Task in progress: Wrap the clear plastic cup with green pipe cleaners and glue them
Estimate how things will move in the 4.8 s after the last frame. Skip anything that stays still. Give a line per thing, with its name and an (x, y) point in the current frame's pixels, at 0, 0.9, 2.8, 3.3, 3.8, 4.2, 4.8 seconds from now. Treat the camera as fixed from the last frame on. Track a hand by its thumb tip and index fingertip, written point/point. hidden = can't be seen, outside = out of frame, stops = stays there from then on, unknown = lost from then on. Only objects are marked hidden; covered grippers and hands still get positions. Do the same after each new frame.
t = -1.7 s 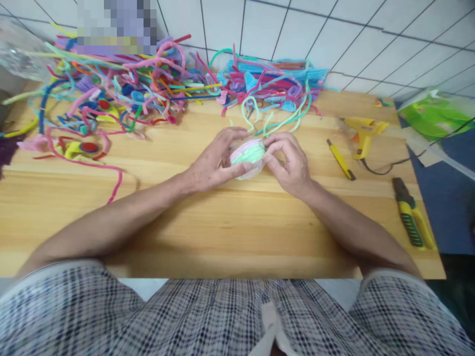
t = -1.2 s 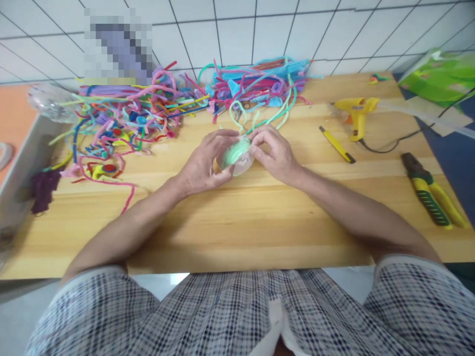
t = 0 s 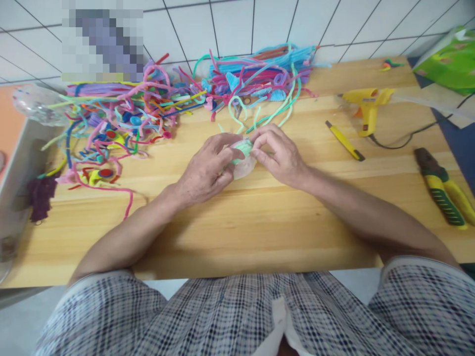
clear plastic cup wrapped with green pipe cleaners: (242, 158) (242, 159) (237, 156) (234, 158) (234, 155) (231, 155) (235, 157)
yellow hot glue gun: (367, 100) (367, 100) (367, 100) (365, 100) (348, 105) (273, 171) (271, 174)
left hand: (229, 168)/(242, 160) (230, 167)/(240, 162) (228, 159)/(236, 150) (228, 159)/(234, 147) (226, 157)/(231, 149) (225, 155)/(230, 142) (228, 160)/(236, 147)
right hand: (249, 155)/(254, 154) (249, 157)/(254, 154) (302, 129)/(304, 126) (352, 124)/(365, 114) (327, 123)/(334, 111) (276, 172)/(266, 160) (275, 177)/(265, 162)

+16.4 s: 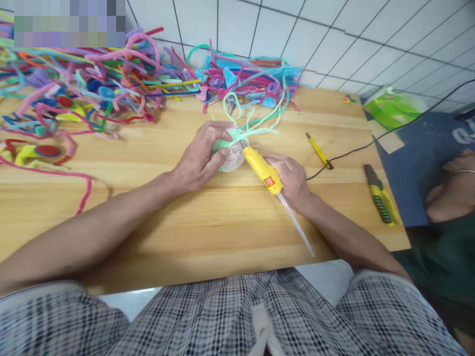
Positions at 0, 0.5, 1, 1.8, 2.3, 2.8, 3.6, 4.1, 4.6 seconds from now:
yellow hot glue gun: (262, 170) (335, 119) stops
right hand: (263, 175)/(258, 163) (322, 130)/(320, 128) unknown

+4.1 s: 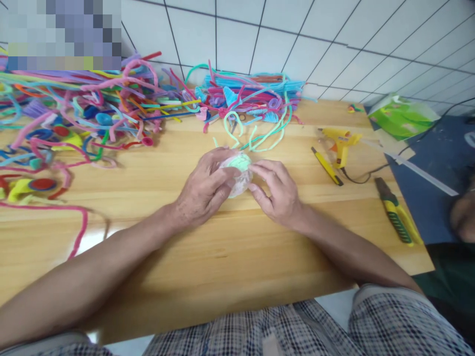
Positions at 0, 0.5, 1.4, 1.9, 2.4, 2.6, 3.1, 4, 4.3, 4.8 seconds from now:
left hand: (226, 182)/(240, 175) (227, 183)/(242, 175) (233, 184)/(238, 167) (234, 191)/(238, 165) (236, 195)/(238, 165) (234, 194)/(239, 166) (234, 193)/(241, 170) (232, 193)/(242, 176) (233, 193)/(246, 178) (234, 194)/(246, 179)
right hand: (249, 186)/(244, 166) (248, 187)/(245, 166) (240, 193)/(231, 175) (239, 191)/(236, 173) (240, 192)/(235, 172) (239, 192)/(233, 172) (241, 191)/(235, 172) (242, 194)/(254, 161) (242, 193)/(252, 162) (242, 192)/(244, 166)

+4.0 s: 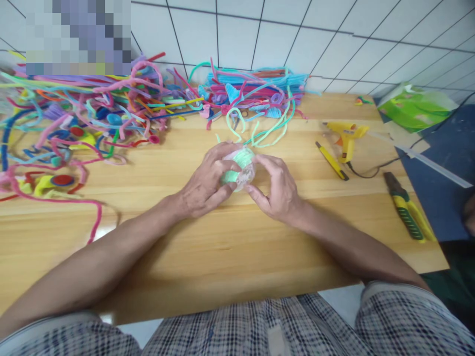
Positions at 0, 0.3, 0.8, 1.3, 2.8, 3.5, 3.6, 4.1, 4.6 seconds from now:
left hand: (235, 187)/(244, 170) (236, 187)/(247, 172) (236, 188)/(248, 173) (236, 188)/(248, 170) (233, 180)/(244, 173) (231, 178)/(244, 164) (231, 178)/(244, 165) (226, 177)/(236, 155) (225, 172)/(230, 148)
right hand: (244, 189)/(254, 155) (244, 187)/(253, 155) (245, 187)/(245, 161) (244, 186)/(245, 161) (240, 188)/(246, 161) (242, 186)/(245, 159) (242, 186)/(245, 159) (237, 189)/(242, 160) (234, 191)/(239, 164)

